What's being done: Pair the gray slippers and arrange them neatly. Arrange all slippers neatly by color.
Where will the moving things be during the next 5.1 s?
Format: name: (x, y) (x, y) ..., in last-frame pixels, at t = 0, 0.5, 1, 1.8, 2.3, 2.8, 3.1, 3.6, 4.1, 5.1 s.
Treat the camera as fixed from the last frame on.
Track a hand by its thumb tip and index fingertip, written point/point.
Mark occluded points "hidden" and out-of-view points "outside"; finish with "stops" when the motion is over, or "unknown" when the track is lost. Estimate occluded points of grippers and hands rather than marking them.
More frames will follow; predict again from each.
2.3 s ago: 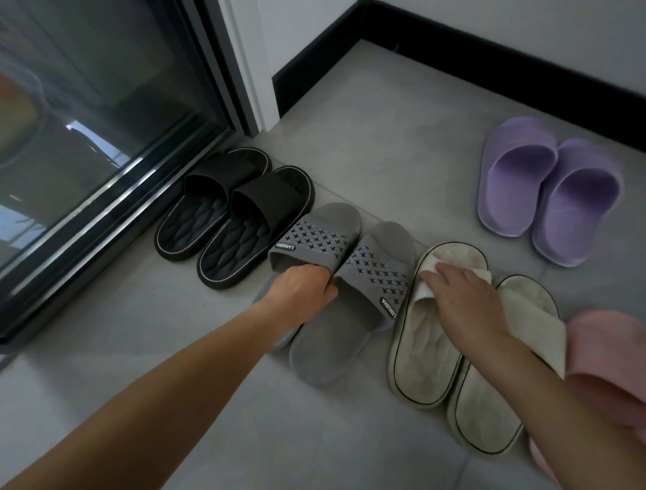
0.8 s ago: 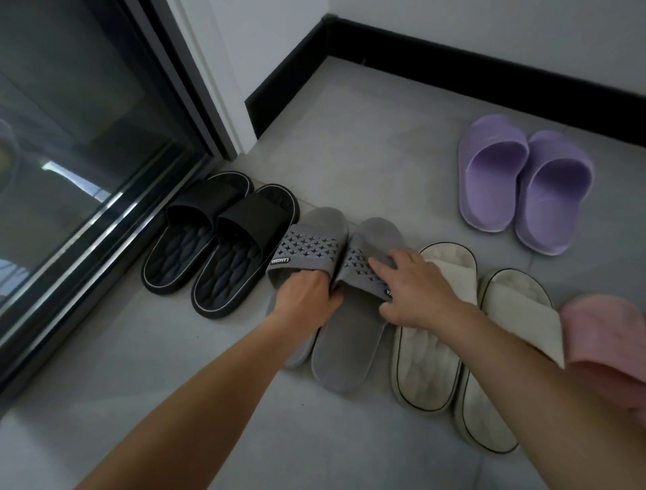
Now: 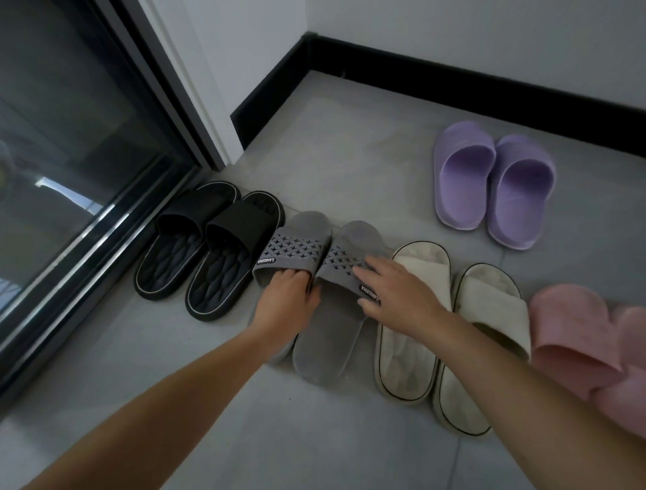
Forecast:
worn cream slipper: (481, 343) (481, 343) (486, 345) (485, 364) (526, 377) stops
pink slipper: (572, 349) (572, 349) (572, 349) (572, 349) (572, 349) (582, 395) (572, 391) (570, 397) (578, 399) (593, 401)
pink slipper: (626, 369) (626, 369) (626, 369) (626, 369) (626, 369) outside outside outside outside outside
left hand: (319, 284)/(305, 289) (443, 350)/(428, 326) (453, 322)/(435, 331) (450, 340)/(430, 345) (573, 395)/(544, 381) (580, 370)/(596, 347) (570, 370)/(585, 338) (578, 380)/(583, 337) (580, 381)/(592, 329) (588, 380)/(588, 360)
right hand: (358, 296)/(352, 260) (480, 364)/(482, 377) (464, 330)/(455, 340) (457, 348)/(445, 351) (587, 411)/(588, 432) outside outside outside outside outside

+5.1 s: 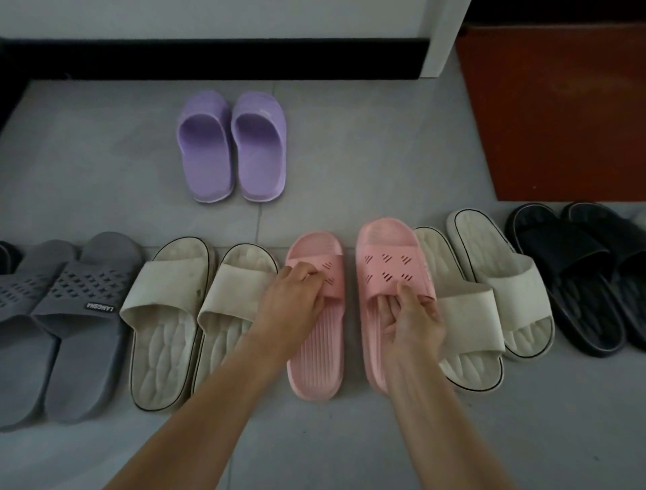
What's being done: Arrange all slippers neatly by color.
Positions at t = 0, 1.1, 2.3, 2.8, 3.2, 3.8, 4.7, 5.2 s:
pink slipper: (394, 298) (377, 314) (377, 319) (377, 317) (376, 324) (386, 316) stops
white slipper with black trim: (459, 311) (459, 311) (459, 311) (459, 311) (459, 311) (459, 309) (436, 197) (543, 285)
white slipper with black trim: (503, 283) (503, 283) (503, 283) (503, 283) (503, 283) (515, 277) (607, 166) (603, 200)
left hand: (318, 295)/(322, 277) (336, 320)/(328, 305) (307, 324)/(280, 291) (339, 311)/(305, 275) (331, 308)/(314, 275) (492, 305)/(461, 262) (461, 192)/(460, 190) (541, 269)/(544, 256)
right hand: (392, 281)/(399, 281) (349, 316)/(353, 311) (397, 311)/(408, 273) (373, 322)/(392, 276) (384, 310)/(380, 278) (497, 329)/(467, 285) (605, 164)/(611, 146) (632, 171)/(645, 173)

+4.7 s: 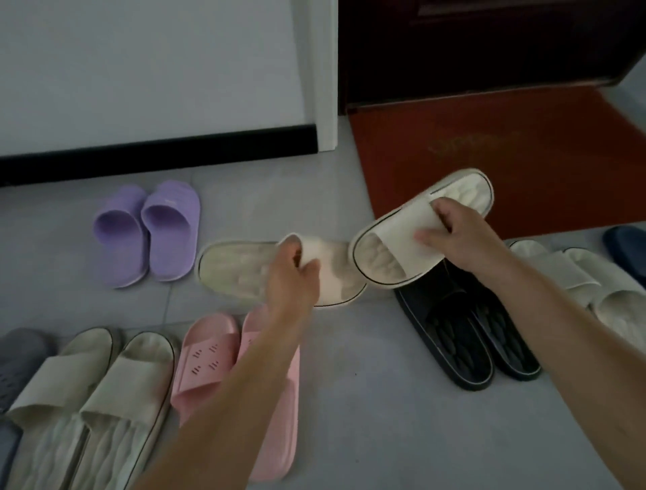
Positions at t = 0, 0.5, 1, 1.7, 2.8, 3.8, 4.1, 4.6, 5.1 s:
white slipper with black trim: (283, 271) (390, 335) (372, 368) (375, 346) (397, 352) (396, 333) stops
white slipper with black trim: (422, 228) (428, 255) (357, 284) (319, 358) (334, 364) (337, 354) stops
purple slipper: (121, 236) (121, 236) (121, 236) (121, 236) (121, 236) (121, 236) (121, 236) (119, 232) (134, 234)
left hand: (311, 262)/(308, 261) (392, 320)/(393, 308) (340, 311)/(351, 324) (307, 355)/(299, 341) (317, 350)/(307, 313) (232, 276)/(224, 265) (260, 286)/(254, 274) (151, 241)/(147, 246) (153, 213)/(147, 226)
right hand: (412, 229)/(415, 215) (438, 231)/(443, 233) (359, 259)/(360, 258) (401, 328)/(390, 290) (414, 348)/(419, 307) (372, 294)/(366, 276) (339, 320)/(330, 289) (227, 284)/(224, 259) (217, 257)/(215, 234)

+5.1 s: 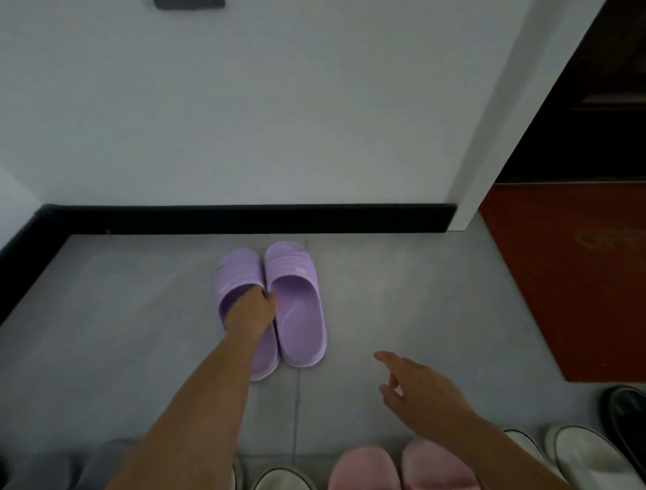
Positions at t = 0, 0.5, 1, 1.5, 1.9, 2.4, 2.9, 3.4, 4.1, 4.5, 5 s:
purple slipper: (245, 311) (504, 334) outside outside outside outside outside outside outside stops
purple slipper: (296, 302) (575, 341) outside outside outside outside outside outside outside stops
left hand: (273, 291)/(260, 302) (531, 325)/(516, 347) outside outside outside outside outside outside outside outside outside
right hand: (378, 375)/(370, 339) (579, 364)/(573, 325) outside outside outside outside outside outside outside outside outside

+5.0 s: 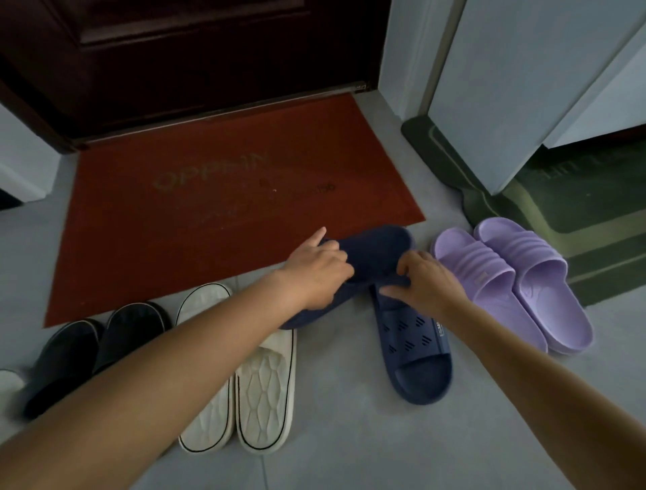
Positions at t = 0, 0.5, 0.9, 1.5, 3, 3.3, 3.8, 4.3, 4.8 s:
navy blue slipper: (345, 271) (350, 327) (336, 335) (344, 339) (370, 334) (421, 330) (429, 320) (429, 323) (385, 301)
navy blue slipper: (412, 333) (412, 333) (412, 333) (405, 308) (298, 341) (358, 353) (371, 344) (362, 332) (362, 332)
white quilted slipper: (265, 374) (265, 374) (265, 374) (265, 374) (265, 374) (265, 374) (265, 374) (265, 374) (252, 370)
left hand: (331, 280)/(343, 277) (300, 271)/(306, 289) (302, 313)/(309, 278) (336, 323)/(331, 285) (277, 290)/(280, 280) (334, 309)/(332, 301) (347, 307)/(318, 289) (316, 285)/(295, 257) (191, 361)/(205, 294)
right hand: (381, 284)/(398, 273) (338, 292)/(348, 285) (350, 320)/(354, 303) (384, 301)/(403, 294) (388, 310)/(376, 270) (443, 307)/(432, 267) (450, 297)/(432, 262) (426, 312)/(411, 266) (253, 353)/(243, 295)

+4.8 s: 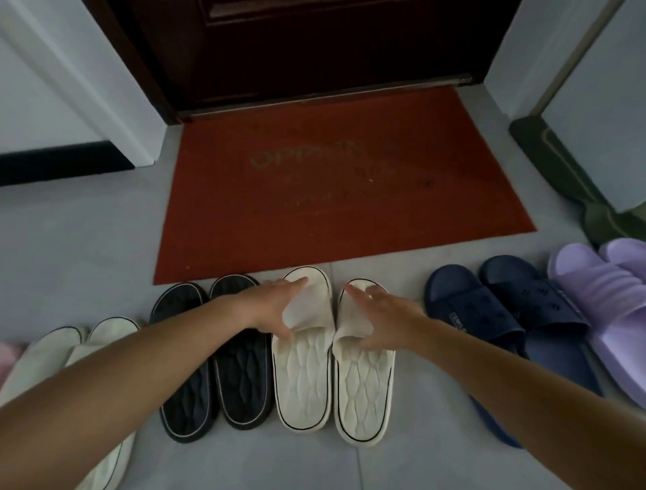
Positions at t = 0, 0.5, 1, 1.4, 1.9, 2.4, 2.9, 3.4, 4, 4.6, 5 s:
white slipper with black trim: (106, 394) (106, 394) (106, 394) (106, 394) (106, 394) (106, 394) (106, 394) (100, 408) (102, 406) (93, 420) (79, 406)
white slipper with black trim: (35, 369) (35, 369) (35, 369) (35, 369) (35, 369) (35, 369) (35, 369) (35, 369) (33, 414) (29, 425) (20, 409)
white quilted slipper: (304, 349) (347, 382) (348, 367) (340, 367) stops
white quilted slipper: (363, 361) (413, 354) (417, 358) (382, 357) stops
black slipper with white trim: (184, 362) (184, 362) (184, 362) (179, 364) (188, 366) (217, 396) (213, 393) (219, 392) (219, 392) (175, 400) (165, 395)
black slipper with white trim: (240, 352) (240, 352) (240, 352) (240, 352) (241, 354) (276, 392) (267, 392) (265, 394) (256, 394) (236, 398) (237, 397)
left hand: (293, 340)/(305, 276) (334, 376)/(340, 321) (346, 360)/(350, 293) (210, 363)/(219, 284) (166, 350)/(178, 300) (197, 384)/(215, 324) (187, 385)/(210, 325) (113, 414)/(119, 329) (73, 396)/(98, 348) (63, 406)/(96, 352) (219, 407)/(229, 320)
right hand: (352, 343)/(344, 283) (402, 335)/(373, 291) (399, 345)/(371, 296) (334, 343)/(298, 290) (260, 339)/(246, 286) (282, 380)/(281, 327) (272, 382)/(273, 332) (240, 388)/(234, 315) (227, 397)/(209, 320) (203, 401)/(191, 322) (255, 390)/(245, 321)

